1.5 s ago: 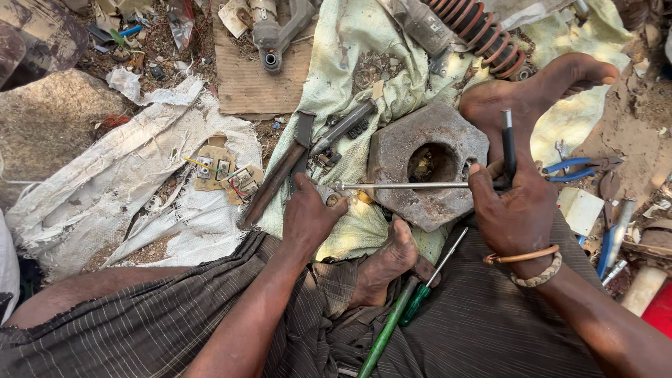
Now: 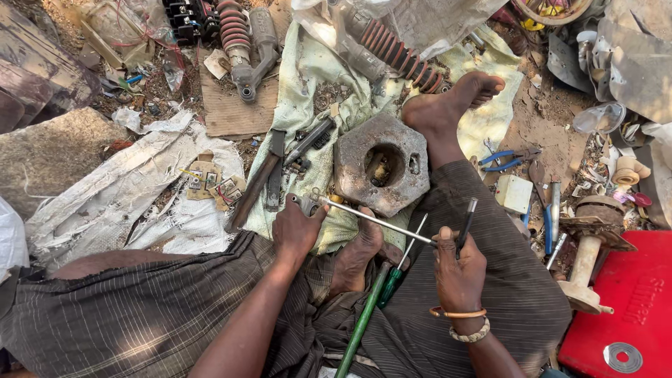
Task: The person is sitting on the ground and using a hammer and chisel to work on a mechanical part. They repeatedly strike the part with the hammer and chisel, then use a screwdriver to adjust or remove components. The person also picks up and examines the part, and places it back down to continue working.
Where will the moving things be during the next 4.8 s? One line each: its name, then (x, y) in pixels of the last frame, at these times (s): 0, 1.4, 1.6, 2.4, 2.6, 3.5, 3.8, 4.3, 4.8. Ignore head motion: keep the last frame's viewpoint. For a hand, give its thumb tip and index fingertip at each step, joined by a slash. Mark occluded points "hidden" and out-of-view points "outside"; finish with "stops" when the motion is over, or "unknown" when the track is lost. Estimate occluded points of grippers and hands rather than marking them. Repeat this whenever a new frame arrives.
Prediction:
T-handle socket wrench: (397, 229) (396, 201) (392, 202) (395, 191) (392, 186) (377, 157) (382, 153) (377, 160) (370, 280)
small grey cast metal part: (308, 204) (310, 207) (307, 206) (310, 203) (309, 201) (305, 189) (304, 190) (301, 195) (276, 161)
left hand: (327, 211)/(290, 199) (330, 211)/(292, 203) (327, 207)/(296, 204) (329, 204)/(293, 201) (329, 204)/(296, 204) (326, 195)/(306, 210) (325, 192)/(306, 211) (325, 189)/(310, 210) (273, 150)/(282, 169)
right hand: (444, 232)/(435, 244) (439, 183)/(440, 196) (440, 183)/(435, 197) (433, 172)/(439, 189) (426, 170)/(435, 185) (401, 135)/(420, 145) (408, 129)/(423, 136) (406, 139)/(421, 140) (382, 323)/(386, 312)

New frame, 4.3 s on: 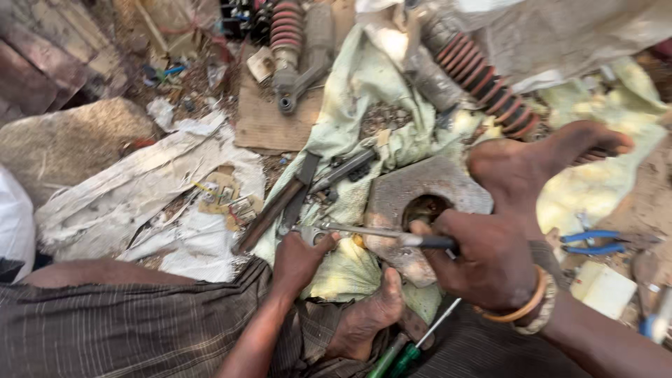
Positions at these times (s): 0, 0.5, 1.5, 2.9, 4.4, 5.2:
T-handle socket wrench: (391, 234) (372, 342) (343, 365) stops
small grey cast metal part: (310, 233) (280, 204) (271, 207) (381, 296) (370, 261) (391, 225)
green-handled hammer: (387, 359) (387, 359) (387, 359) (387, 359) (387, 359) outside
left hand: (337, 231)/(317, 250) (275, 196)/(288, 210) (208, 174)/(277, 189) (342, 301)/(365, 267) (362, 281)/(366, 240) (394, 244)/(383, 213)
right hand: (432, 214)/(453, 219) outside (306, 282)/(342, 225) (410, 324)/(404, 300) (412, 312)/(421, 296) (419, 325)/(413, 326)

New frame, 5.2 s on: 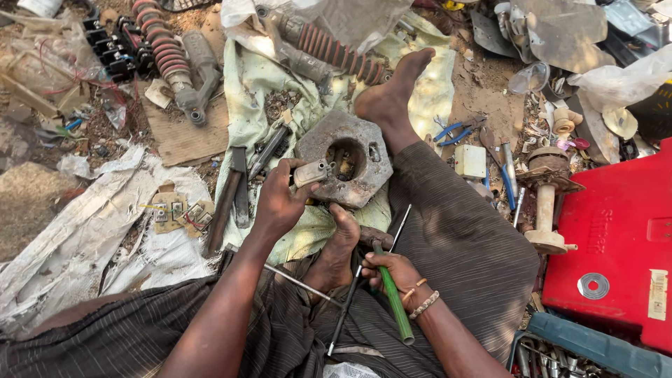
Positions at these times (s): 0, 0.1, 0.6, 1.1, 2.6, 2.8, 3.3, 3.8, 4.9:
small grey cast metal part: (310, 173) (308, 175) (299, 181) (287, 176) (290, 206) (291, 213) (297, 215) (296, 209) (317, 206)
green-handled hammer: (391, 288) (398, 299) (395, 280) (390, 258) (383, 238) stops
green-handled screwdriver: (397, 236) (397, 236) (397, 236) (397, 236) (397, 236) (383, 263) (387, 257) (397, 249) (409, 187)
left hand: (318, 187)/(301, 167) (318, 187)/(301, 167) (302, 192)/(293, 169) (297, 190)/(285, 170) (296, 186)/(291, 193) (299, 184)/(289, 198) (297, 188)/(296, 197) (285, 183)/(292, 196) (327, 209)/(317, 191)
right hand: (370, 257)/(367, 261) (376, 261)/(378, 269) (380, 254)/(389, 234) (382, 218)/(375, 213) (371, 280)/(382, 265) (377, 275)/(380, 257) (371, 269)/(379, 257) (381, 263)/(389, 254) (384, 256)/(389, 245)

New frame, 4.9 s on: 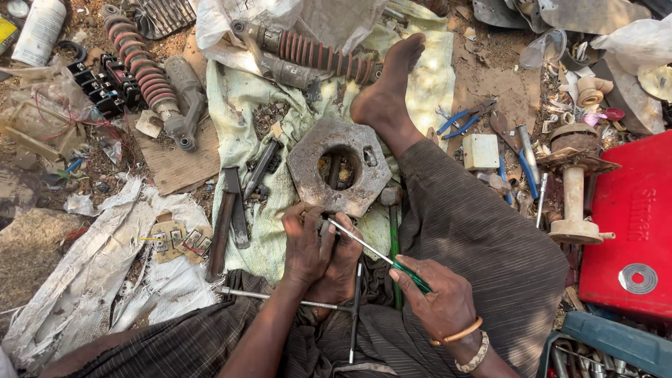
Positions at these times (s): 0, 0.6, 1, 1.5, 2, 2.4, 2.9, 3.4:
small grey cast metal part: (322, 222) (310, 220) (305, 221) (309, 221) (310, 220) (315, 217) (316, 213) (322, 219)
green-handled screwdriver: (385, 258) (383, 260) (358, 259) (342, 262) (338, 261) (324, 247) (325, 228) (299, 230)
left hand: (332, 224)/(321, 205) (309, 216)/(298, 203) (319, 216)/(299, 203) (316, 216)/(303, 203) (320, 213)/(307, 202) (323, 211)/(310, 207) (323, 209)/(315, 204) (327, 210)/(318, 204)
right hand: (395, 274)/(401, 260) (390, 273)/(396, 259) (373, 268)/(380, 253) (373, 266)/(380, 251) (377, 264)/(383, 246) (369, 241)/(371, 228) (376, 228)/(384, 223) (375, 243)/(349, 218)

